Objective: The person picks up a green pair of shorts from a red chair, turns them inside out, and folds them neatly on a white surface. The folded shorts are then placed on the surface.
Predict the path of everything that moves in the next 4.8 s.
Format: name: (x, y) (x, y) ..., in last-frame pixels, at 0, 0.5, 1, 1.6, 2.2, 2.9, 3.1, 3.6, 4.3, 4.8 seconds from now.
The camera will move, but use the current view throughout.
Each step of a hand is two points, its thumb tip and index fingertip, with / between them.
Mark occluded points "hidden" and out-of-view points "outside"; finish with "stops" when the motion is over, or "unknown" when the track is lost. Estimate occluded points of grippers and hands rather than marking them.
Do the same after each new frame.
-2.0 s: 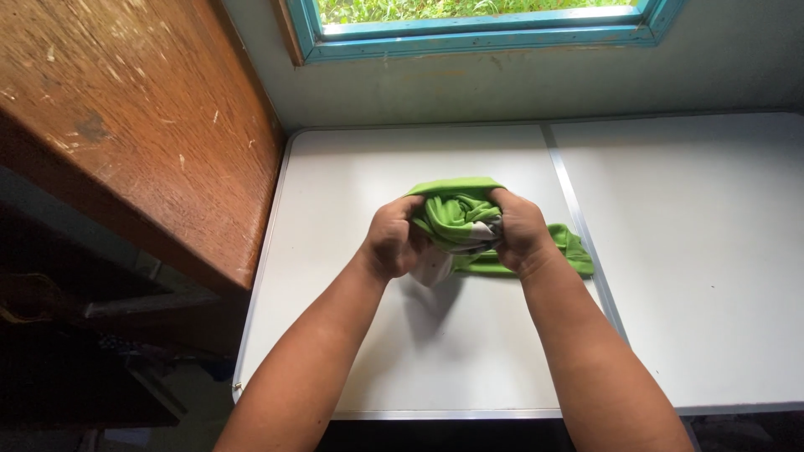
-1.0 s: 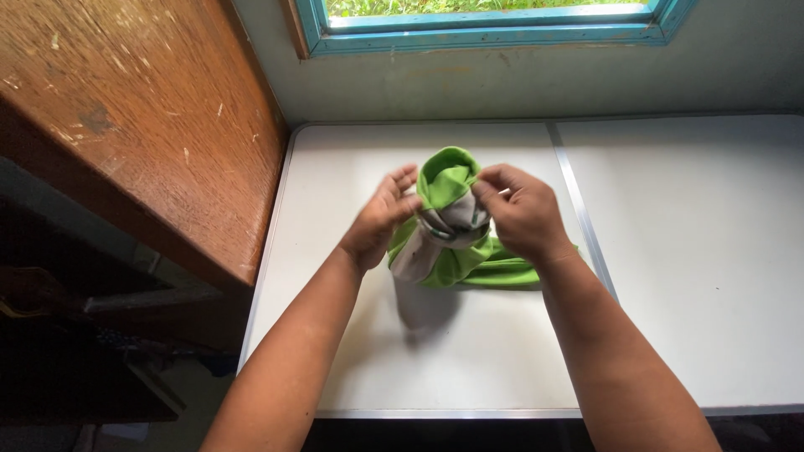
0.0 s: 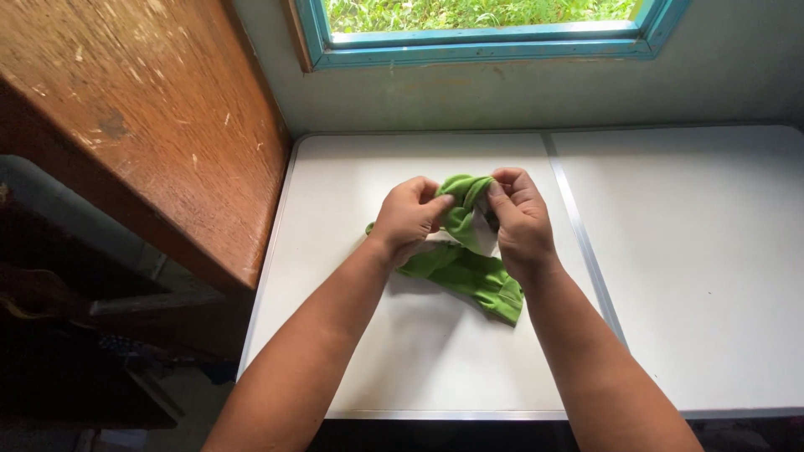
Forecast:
green pants with gray side stripes: (459, 245) (454, 247) (451, 243) (449, 240) (445, 244) (454, 245) (460, 243) (452, 249) (501, 214) (482, 238)
left hand: (452, 198)/(447, 196) (461, 226)/(444, 203) (433, 196)/(440, 193) (424, 190)/(428, 206) (425, 175)/(439, 189) (467, 198)/(463, 211) (465, 195)/(457, 195) (476, 210)/(464, 197) (423, 246)/(398, 207) (437, 219)/(432, 196)
right hand: (492, 179)/(492, 175) (478, 195)/(478, 200) (481, 188)/(482, 200) (513, 171)/(504, 175) (498, 173)/(492, 182) (463, 197)/(476, 165) (477, 176)/(479, 168) (462, 196)/(463, 196) (741, 123)/(742, 120) (470, 245)/(483, 186)

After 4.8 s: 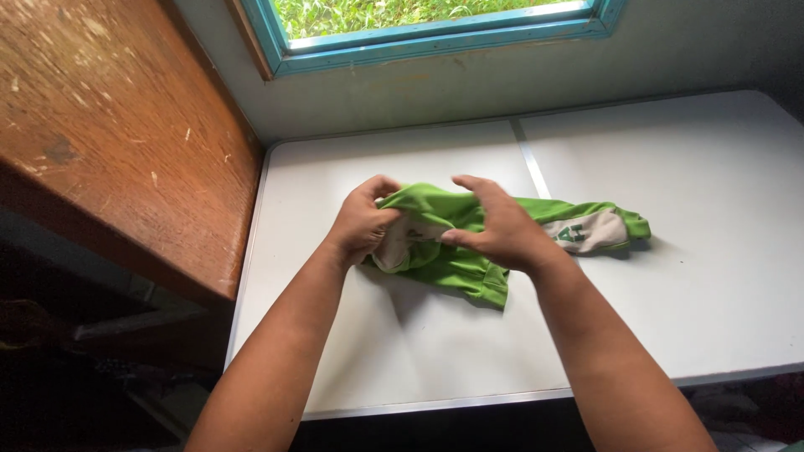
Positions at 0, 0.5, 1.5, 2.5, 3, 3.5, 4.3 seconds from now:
green pants with gray side stripes: (459, 229) (492, 223) (472, 233) (474, 212) (463, 181) (465, 183) (507, 18)
left hand: (412, 213)/(407, 190) (462, 239)/(461, 197) (422, 202)/(415, 224) (409, 175)/(390, 189) (379, 50)/(380, 66) (387, 63)/(393, 62) outside
right hand: (445, 236)/(456, 177) (488, 186)/(487, 164) (551, 98)/(537, 106) (575, 74)/(559, 78) (553, 90)/(539, 89) (560, 85)/(552, 79) outside

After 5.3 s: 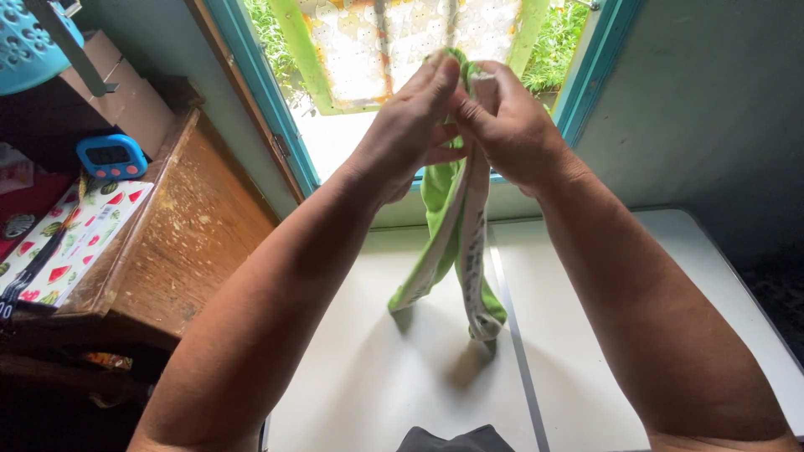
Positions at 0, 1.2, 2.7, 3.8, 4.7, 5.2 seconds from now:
green pants with gray side stripes: (455, 207) (403, 188) (419, 242) (465, 324) stops
left hand: (443, 68)/(453, 46) (410, 65)/(406, 35) (319, 162)/(316, 167) (386, 315)/(364, 303) stops
right hand: (454, 93)/(455, 77) (430, 187)/(429, 165) (568, 292)/(562, 289) (580, 306)/(596, 291) (596, 291)/(599, 294) (589, 291)/(600, 310)

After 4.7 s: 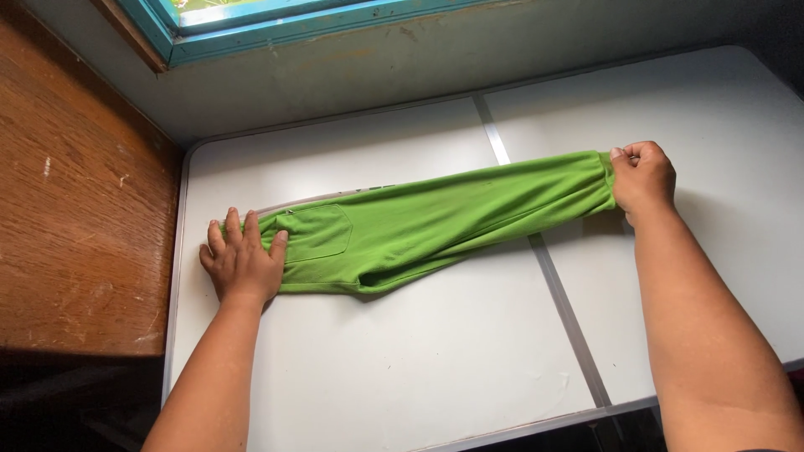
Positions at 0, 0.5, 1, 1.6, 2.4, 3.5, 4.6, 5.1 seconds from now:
green pants with gray side stripes: (415, 229) (415, 229) (414, 227) (420, 223) (401, 234) (365, 240) (320, 244) (301, 246)
left hand: (280, 233)/(250, 214) (283, 232)/(252, 214) (284, 231)/(252, 213) (288, 225)/(257, 213) (280, 232)/(249, 213) (308, 234)/(283, 203) (350, 214)/(367, 199) (291, 210)/(298, 200)
right hand: (619, 153)/(622, 158) (609, 155)/(621, 184) (613, 170)/(611, 167) (544, 177)/(554, 160) (551, 180)/(582, 142) (413, 226)/(431, 190) (394, 192)/(407, 167) (321, 212)/(325, 180)

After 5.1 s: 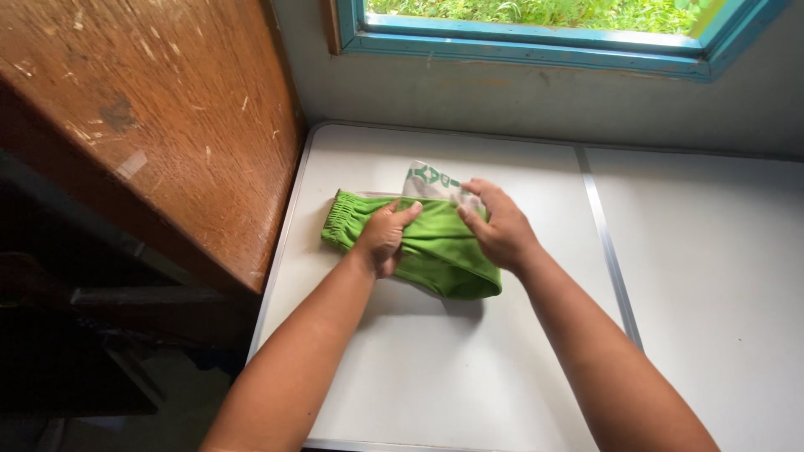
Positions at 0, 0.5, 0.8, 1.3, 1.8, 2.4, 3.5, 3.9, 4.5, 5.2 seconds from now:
green pants with gray side stripes: (421, 236) (397, 224) (398, 226) (433, 222) (463, 240) (488, 241) (475, 244) (471, 243) (439, 238) (442, 238)
left hand: (418, 204)/(422, 198) (353, 200)/(356, 188) (360, 213)/(351, 197) (522, 199)/(527, 164) (503, 262)/(497, 232) (493, 262)/(484, 232) (494, 258)/(483, 236) (477, 263)/(466, 233) (465, 261)/(459, 235) (466, 260)/(461, 233)
right hand: (460, 211)/(464, 186) (400, 240)/(410, 203) (401, 246)/(410, 209) (530, 187)/(527, 173) (557, 234)/(594, 216) (657, 233)/(662, 228) (612, 251)/(645, 247) (613, 254)/(628, 250) (465, 241)/(480, 226) (507, 223)/(516, 211)

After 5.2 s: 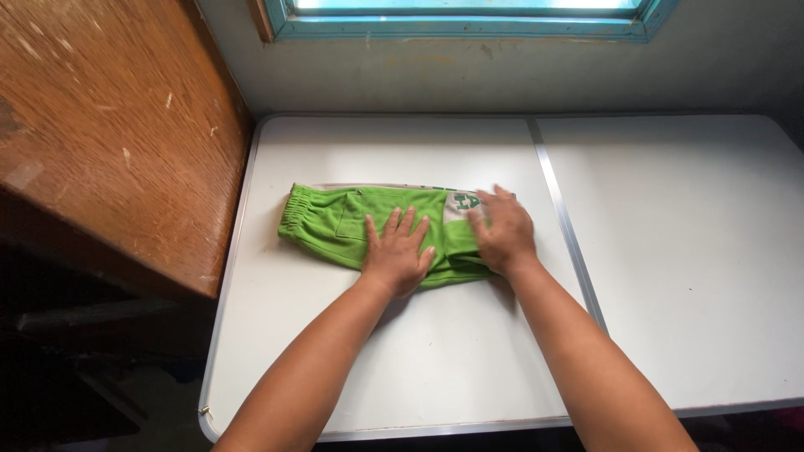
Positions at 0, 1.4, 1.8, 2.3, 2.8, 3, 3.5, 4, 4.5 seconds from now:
green pants with gray side stripes: (404, 231) (394, 226) (378, 219) (354, 238) (333, 242) (339, 241) (333, 221) stops
left hand: (431, 251)/(425, 223) (445, 240)/(431, 201) (472, 268)/(430, 184) (321, 229)/(331, 212) (280, 217)/(291, 222) (290, 208)/(276, 209) (266, 192)/(271, 197) (301, 185)/(293, 170) (274, 175)/(265, 163)
right hand: (468, 209)/(477, 195) (482, 226)/(513, 203) (443, 186)/(457, 174) (379, 209)/(379, 204) (358, 210)/(357, 194) (346, 183)/(364, 178) (354, 157)/(355, 155) (319, 171)/(321, 158) (346, 149)/(358, 141)

